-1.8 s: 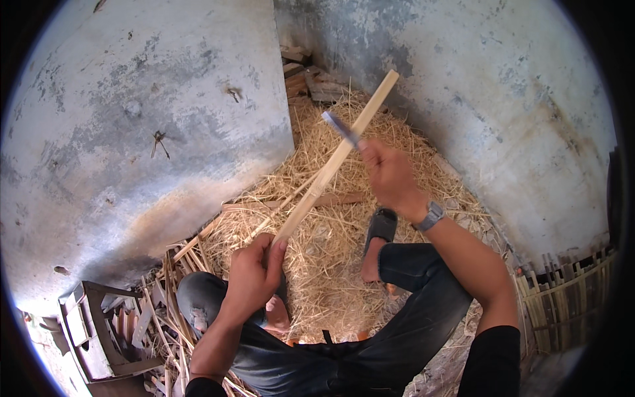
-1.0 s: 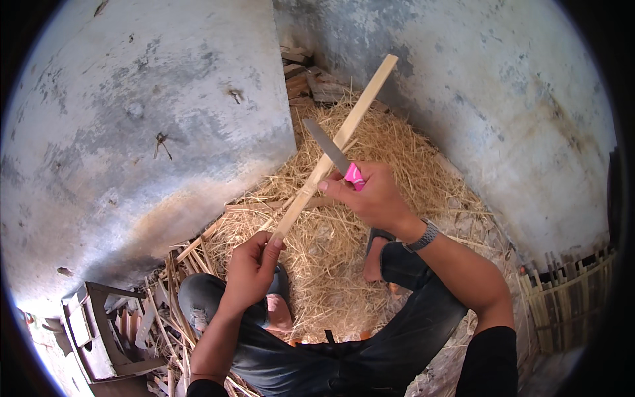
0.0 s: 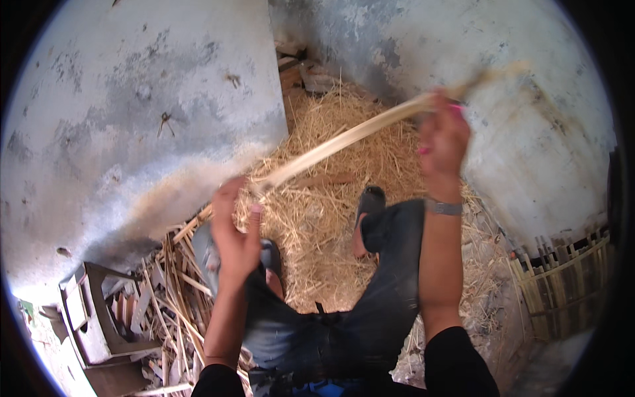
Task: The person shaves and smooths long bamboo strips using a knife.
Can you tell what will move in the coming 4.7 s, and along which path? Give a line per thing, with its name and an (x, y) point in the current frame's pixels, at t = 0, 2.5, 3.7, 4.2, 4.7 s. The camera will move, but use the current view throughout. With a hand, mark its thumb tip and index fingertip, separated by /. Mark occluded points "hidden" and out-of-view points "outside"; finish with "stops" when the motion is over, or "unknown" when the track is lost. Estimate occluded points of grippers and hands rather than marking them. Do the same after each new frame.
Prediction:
long pale bamboo strip: (377, 124) (433, 279) stops
long pale bamboo strip: hidden hidden (187, 319) (167, 287) (220, 198)
pink-handled knife: (458, 102) hidden hidden hidden (402, 278)
left hand: (248, 205)/(240, 184) (242, 317)/(236, 320) (212, 329)/(215, 331) (186, 325)/(190, 329) (219, 296)/(217, 285)
right hand: (436, 105)/(429, 106) (384, 295)/(386, 302) (392, 303)/(393, 310) (391, 302)/(392, 308) (396, 277)/(395, 283)

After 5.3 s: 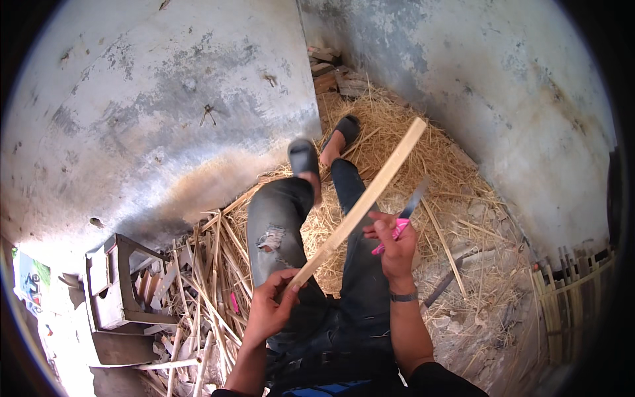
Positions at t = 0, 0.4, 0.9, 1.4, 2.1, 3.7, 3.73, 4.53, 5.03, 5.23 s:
long pale bamboo strip: (363, 205) (351, 211) (320, 231) (321, 221) (309, 230) (193, 186) (173, 205) (318, 145) (423, 200) (430, 208)
pink-handled knife: (404, 217) (388, 195) (330, 216) (320, 239) (309, 254) (397, 217) (405, 222) (410, 299) stops
left hand: (297, 286)/(299, 272) (288, 275)/(286, 276) (272, 279)/(270, 283) (295, 257)/(285, 255) (288, 273)/(280, 279) (227, 243)/(228, 246) (216, 237)/(216, 238) (371, 188)/(367, 179) (431, 214)/(427, 205) (437, 189)/(439, 188)
right hand: (376, 221)/(382, 231) (367, 198)/(374, 207) (334, 224)/(339, 233) (318, 242)/(330, 250) (304, 259)/(321, 263) (397, 217)/(395, 225) (403, 223)/(402, 231) (412, 319)/(423, 316) (409, 317)/(423, 317) (407, 315)/(423, 314)

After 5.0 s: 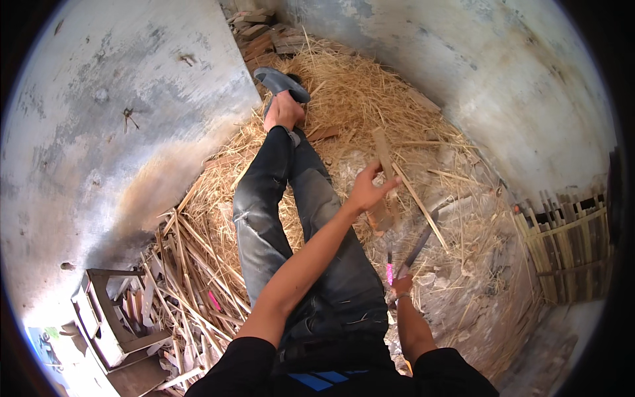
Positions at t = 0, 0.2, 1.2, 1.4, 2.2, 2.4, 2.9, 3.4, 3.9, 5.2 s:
long pale bamboo strip: (419, 200) (419, 200) (422, 180) (432, 181) stops
long pale bamboo strip: (385, 161) (394, 170) (381, 179) hidden hidden hidden hidden hidden hidden hidden
long dark machete: (419, 245) (419, 245) (420, 229) (462, 245) (466, 202) (408, 224) (438, 213) (428, 225) (413, 212) (431, 208)
left hand: (397, 177)/(391, 165) (400, 148)/(402, 146) (382, 102)/(391, 124) (388, 105)/(391, 126) (385, 113)/(385, 133) (391, 118)/(390, 139) (383, 119)/(383, 138) (380, 118)/(380, 140) (402, 124)/(401, 146) (403, 141)/(396, 164)
right hand: (393, 277)/(407, 274) (390, 275)/(407, 271) (416, 252)/(407, 264) (439, 260)/(426, 269) (436, 263)/(415, 282) (417, 264)/(407, 287) (438, 261)/(418, 281) (433, 263)/(414, 285) (425, 263)/(406, 287) (437, 264)/(417, 288)

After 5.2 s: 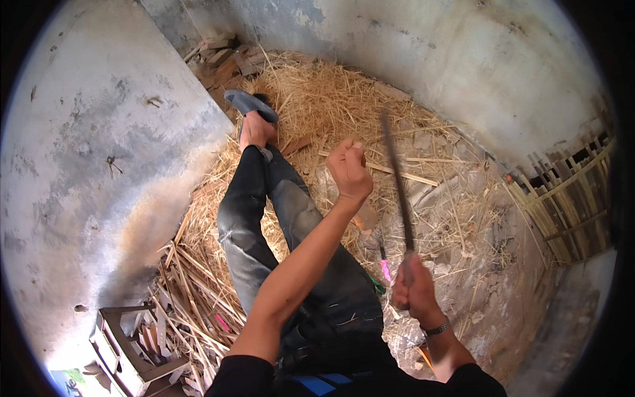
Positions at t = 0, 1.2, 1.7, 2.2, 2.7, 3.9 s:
long dark machete: (403, 200) (414, 200) (426, 192) (462, 199) (377, 244) (401, 204)
left hand: (350, 142)/(350, 165) (362, 123)/(365, 148) (349, 114)/(357, 136) (340, 117)/(348, 137) (348, 118)/(354, 139) (338, 146)/(339, 164)
right hand: (417, 255)/(401, 282) (426, 254)/(408, 279) (430, 255)/(407, 280) (428, 266)/(409, 290) (406, 270)/(393, 293) (416, 253)/(399, 281)

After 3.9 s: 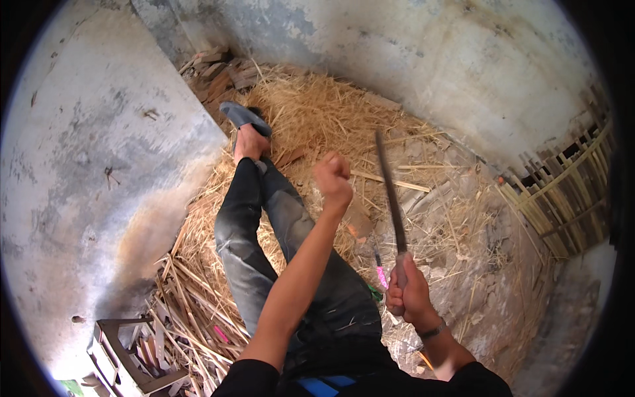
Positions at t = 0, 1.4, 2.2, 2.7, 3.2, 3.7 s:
long dark machete: (394, 208) (378, 247) (398, 214) (399, 198) (422, 201) (410, 206)
left hand: (332, 155)/(334, 172) (362, 133)/(364, 154) (355, 134)/(357, 156) (345, 127)/(351, 150) (333, 127)/(340, 147) (298, 139)/(306, 155)
right hand: (411, 255)/(396, 283) (394, 276)/(383, 297) (395, 270)/(384, 289) (407, 258)/(390, 282) (419, 261)/(396, 283) (406, 254)/(402, 268)

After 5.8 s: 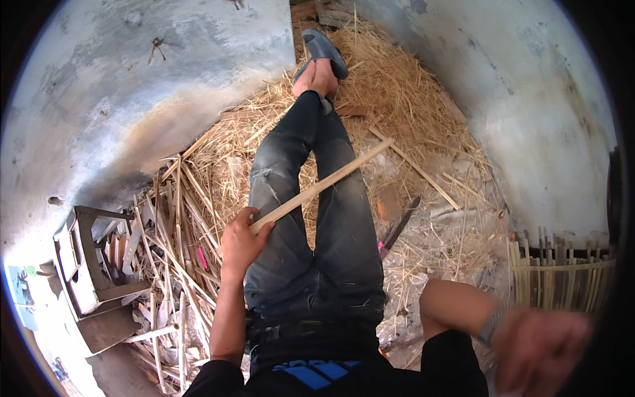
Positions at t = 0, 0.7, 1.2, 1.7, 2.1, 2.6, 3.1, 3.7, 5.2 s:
long pale bamboo strip: (317, 188) (313, 182) (304, 179) (317, 185) (354, 192) (342, 176) (331, 163) (299, 151) (369, 120)
pink-handled knife: (381, 246) (381, 246) (417, 237) (345, 184) (378, 218) (372, 218) (387, 231) (399, 255) (475, 235)
left hand: (271, 224)/(256, 214) (265, 232)/(250, 229) (251, 245)/(243, 249) (266, 237)/(260, 239) (292, 250)/(283, 247) (282, 247)/(275, 246) (281, 239)/(279, 241) (261, 256)/(262, 260) (246, 273)/(250, 280)
right hand: (543, 387)/(540, 385) (375, 247)/(388, 248) (410, 238)/(407, 239) (343, 193)/(344, 196) (378, 219)/(372, 235) (365, 221)/(366, 237) (381, 230)/(377, 247) (413, 243)/(391, 256) (474, 240)/(462, 261)

